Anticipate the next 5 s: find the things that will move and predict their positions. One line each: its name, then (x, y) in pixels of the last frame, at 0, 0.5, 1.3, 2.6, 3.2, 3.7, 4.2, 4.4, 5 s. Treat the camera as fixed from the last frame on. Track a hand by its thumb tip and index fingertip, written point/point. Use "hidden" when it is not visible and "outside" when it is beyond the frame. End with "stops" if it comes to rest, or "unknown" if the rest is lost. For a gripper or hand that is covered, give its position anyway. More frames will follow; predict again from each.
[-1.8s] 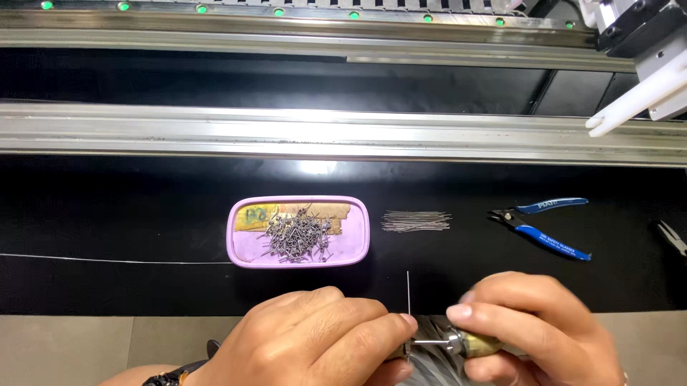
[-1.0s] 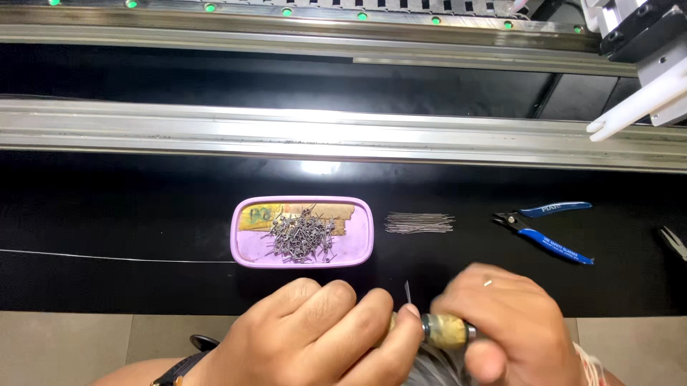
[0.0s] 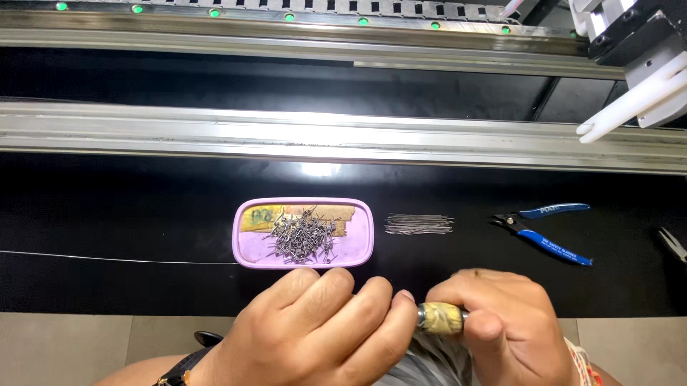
wood-handled mandrel tool with steel pin: hidden hidden hidden (405, 352) (400, 351) hidden hidden hidden (395, 303)
yellow-taped winding tool: (441, 318) (431, 303) (477, 245) (476, 355) (444, 346) (427, 325) (431, 314) (439, 320) (442, 305)
short metal wire piece: hidden hidden hidden (412, 306) (414, 349) (393, 301) stops
left hand: (398, 308)/(398, 299) (389, 304)/(387, 294) (313, 277)/(329, 238) (412, 363)/(413, 327) (412, 360)/(407, 322) (391, 314)/(390, 307) (388, 322)/(393, 297) (402, 311)/(397, 293) (372, 309)/(373, 294)
right hand: (483, 330)/(429, 327) (453, 329)/(422, 283) (448, 228)/(440, 225) (458, 370)/(453, 327) (442, 379)/(444, 339) (450, 343)/(443, 354) (454, 338)/(442, 347) (478, 327)/(424, 322) (439, 323)/(427, 276)

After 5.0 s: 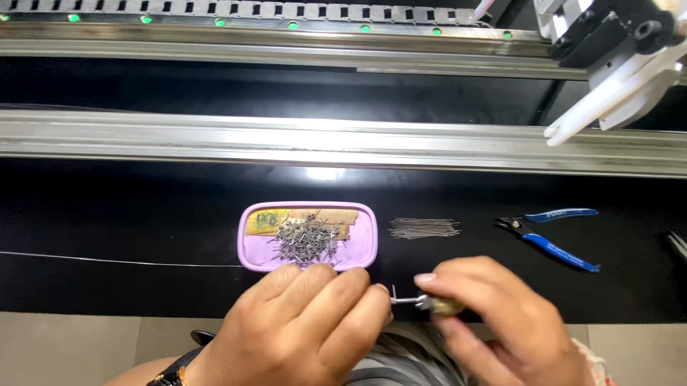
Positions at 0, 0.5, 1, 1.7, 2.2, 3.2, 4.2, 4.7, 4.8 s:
wood-handled mandrel tool with steel pin: (395, 301) (280, 264) (273, 267) (390, 351) (407, 367) hidden hidden hidden hidden
yellow-taped winding tool: (443, 305) (467, 245) (477, 248) (504, 265) (490, 309) (452, 343) (439, 322) (439, 318) (436, 315)
short metal wire piece: hidden hidden hidden (432, 322) (429, 318) (411, 301) (409, 311) (408, 316) (406, 310)
left hand: (373, 308)/(373, 292) (281, 264)/(302, 253) (262, 264)/(309, 238) (405, 381)/(418, 314) (418, 377)/(423, 345) (428, 359)/(415, 312) (402, 314)/(399, 297) (392, 313)/(390, 299) (394, 318)/(390, 306)
right hand: (440, 323)/(428, 275) (445, 241)/(445, 223) (452, 238)/(448, 232) (465, 271)/(442, 284) (453, 310)/(441, 304) (490, 368)/(446, 332) (452, 339)/(425, 297) (464, 334)/(431, 293) (466, 351)/(429, 299)

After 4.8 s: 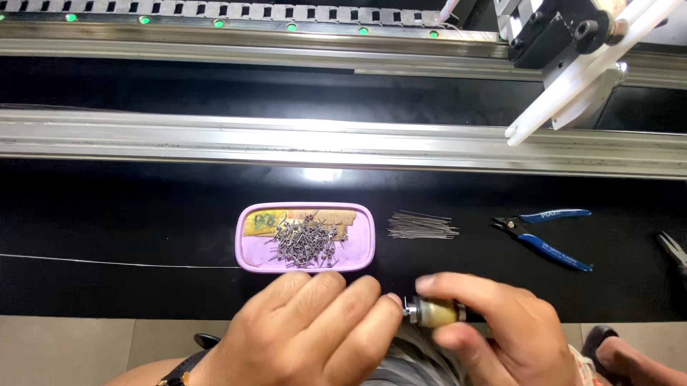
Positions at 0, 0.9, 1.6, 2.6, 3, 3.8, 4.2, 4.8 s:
wood-handled mandrel tool with steel pin: hidden (319, 311) (403, 365) (405, 352) (392, 350) hidden hidden hidden
yellow-taped winding tool: (436, 312) (491, 250) (499, 268) (475, 349) (445, 347) (444, 329) (438, 320) (448, 325)
short metal wire piece: hidden hidden (434, 326) (414, 307) (418, 311) (421, 347) hidden hidden
left hand: (394, 314)/(390, 302) (344, 324)/(349, 271) outside/(431, 338) (417, 363)/(410, 326) (410, 367)/(408, 320) (412, 314)/(407, 312) (391, 315)/(395, 299) (409, 324)/(403, 308)
right hand: (465, 347)/(429, 297) (454, 229)/(449, 227) (455, 287)/(436, 295) (449, 362)/(460, 324) (440, 384)/(444, 315) (446, 338)/(431, 339) (476, 294)/(445, 311) (462, 349)/(430, 303)

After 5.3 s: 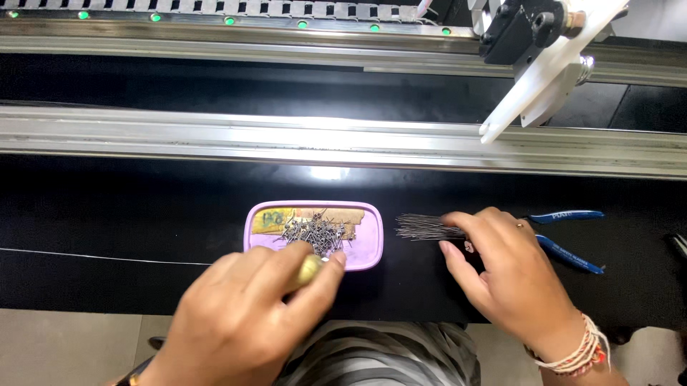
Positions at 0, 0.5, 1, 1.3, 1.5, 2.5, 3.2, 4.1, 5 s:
wood-handled mandrel tool with steel pin: (308, 269) (331, 300) (400, 357) (408, 365) (406, 358) (394, 331) hidden hidden (337, 286)
yellow-taped winding tool: (470, 247) (492, 254) (505, 283) (493, 317) (478, 346) (451, 344) (441, 328) (445, 326) (483, 253)
short metal wire piece: hidden hidden (439, 318) (433, 317) (423, 307) (405, 314) hidden (414, 323) hidden
left hand: (312, 286)/(333, 267) (347, 306)/(352, 256) (416, 383)/(429, 323) (421, 377)/(428, 348) (416, 374)/(422, 334) (416, 323)/(410, 325) (402, 323)/(401, 310) (403, 321)/(394, 316) (331, 290)/(346, 251)
right hand: (448, 248)/(446, 228) (456, 234)/(447, 227) (464, 295)/(439, 302) (460, 320)/(452, 315) (468, 376)/(491, 348) (491, 363)/(451, 350) (466, 378)/(419, 306) (471, 353)/(432, 313) (453, 237)/(448, 231)

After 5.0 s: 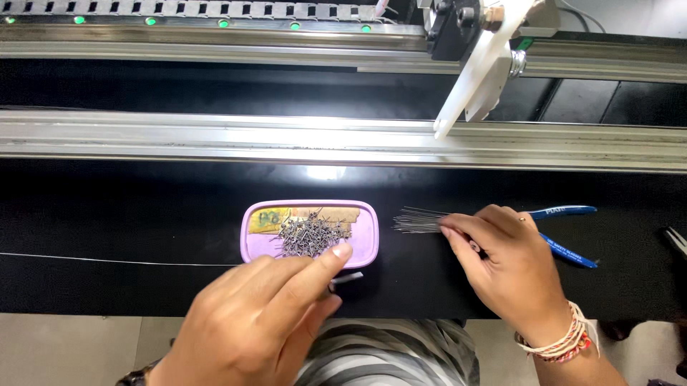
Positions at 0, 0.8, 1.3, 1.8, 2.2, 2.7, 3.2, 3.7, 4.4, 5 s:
wood-handled mandrel tool with steel pin: (332, 284) (404, 370) (404, 361) (393, 367) hidden hidden hidden (383, 306) (324, 301) (396, 362)
yellow-taped winding tool: (478, 249) (500, 288) (477, 358) (438, 363) (422, 337) (422, 327) (427, 329) (445, 304) (482, 258) (494, 296)
short metal wire piece: hidden (432, 326) (414, 308) (406, 301) (400, 297) (396, 298) (392, 300) (388, 302) hidden hidden
left hand: (327, 288)/(340, 249) (416, 382)/(426, 350) (413, 369)/(410, 328) (406, 376)/(404, 332) (392, 335)/(402, 320) (389, 324)/(390, 310) (385, 315)/(388, 306) (376, 312)/(362, 300) (330, 302)/(340, 260) outside/(422, 329)
right hand: (448, 234)/(443, 228) (462, 301)/(432, 308) (458, 384)/(459, 334) (429, 372)/(433, 340) (437, 351)/(446, 324) (425, 374)/(416, 313) (424, 353)/(422, 330) (445, 319)/(426, 287) (450, 236)/(446, 232) (460, 313)/(426, 315)

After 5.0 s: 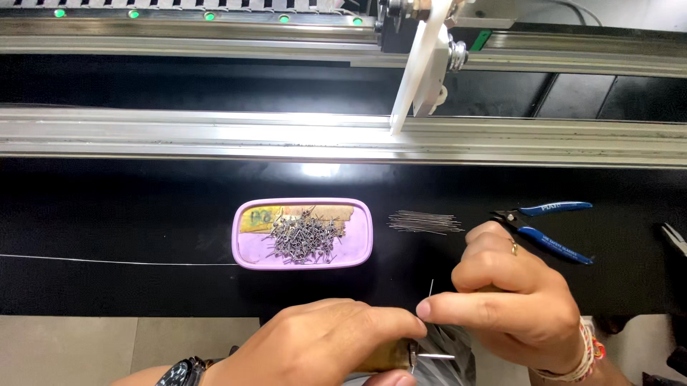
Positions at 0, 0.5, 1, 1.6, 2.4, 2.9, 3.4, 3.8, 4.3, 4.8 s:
wood-handled mandrel tool with steel pin: (391, 355) (391, 348) (382, 348) (369, 307) hidden hidden (281, 260) (310, 295) (384, 346) (396, 359)
yellow-taped winding tool: (488, 288) (459, 333) (438, 343) (417, 319) (435, 321) (431, 315) (467, 241) (487, 249) (499, 264) (467, 327)
short metal wire piece: (427, 308) (403, 301) (407, 308) (385, 287) hidden hidden hidden hidden hidden hidden
short metal wire piece: hidden hidden hidden hidden hidden hidden hidden hidden (424, 319) (411, 308)
left hand: (404, 380)/(417, 321) (400, 364)/(401, 326) (397, 361)/(397, 321) (379, 310)/(385, 303) (393, 312)/(388, 299) (391, 312)/(384, 308) (284, 272)/(319, 250) (329, 300)/(331, 250) (403, 374)/(412, 310) (405, 374)/(407, 341)
right hand: (455, 305)/(421, 308) (460, 356)/(467, 336) (439, 349)/(449, 307) (424, 344)/(424, 322) (466, 329)/(420, 300) (460, 347)/(420, 305) (441, 242)/(444, 216) (452, 228)/(447, 224) (457, 270)/(434, 280) (466, 337)/(478, 326)

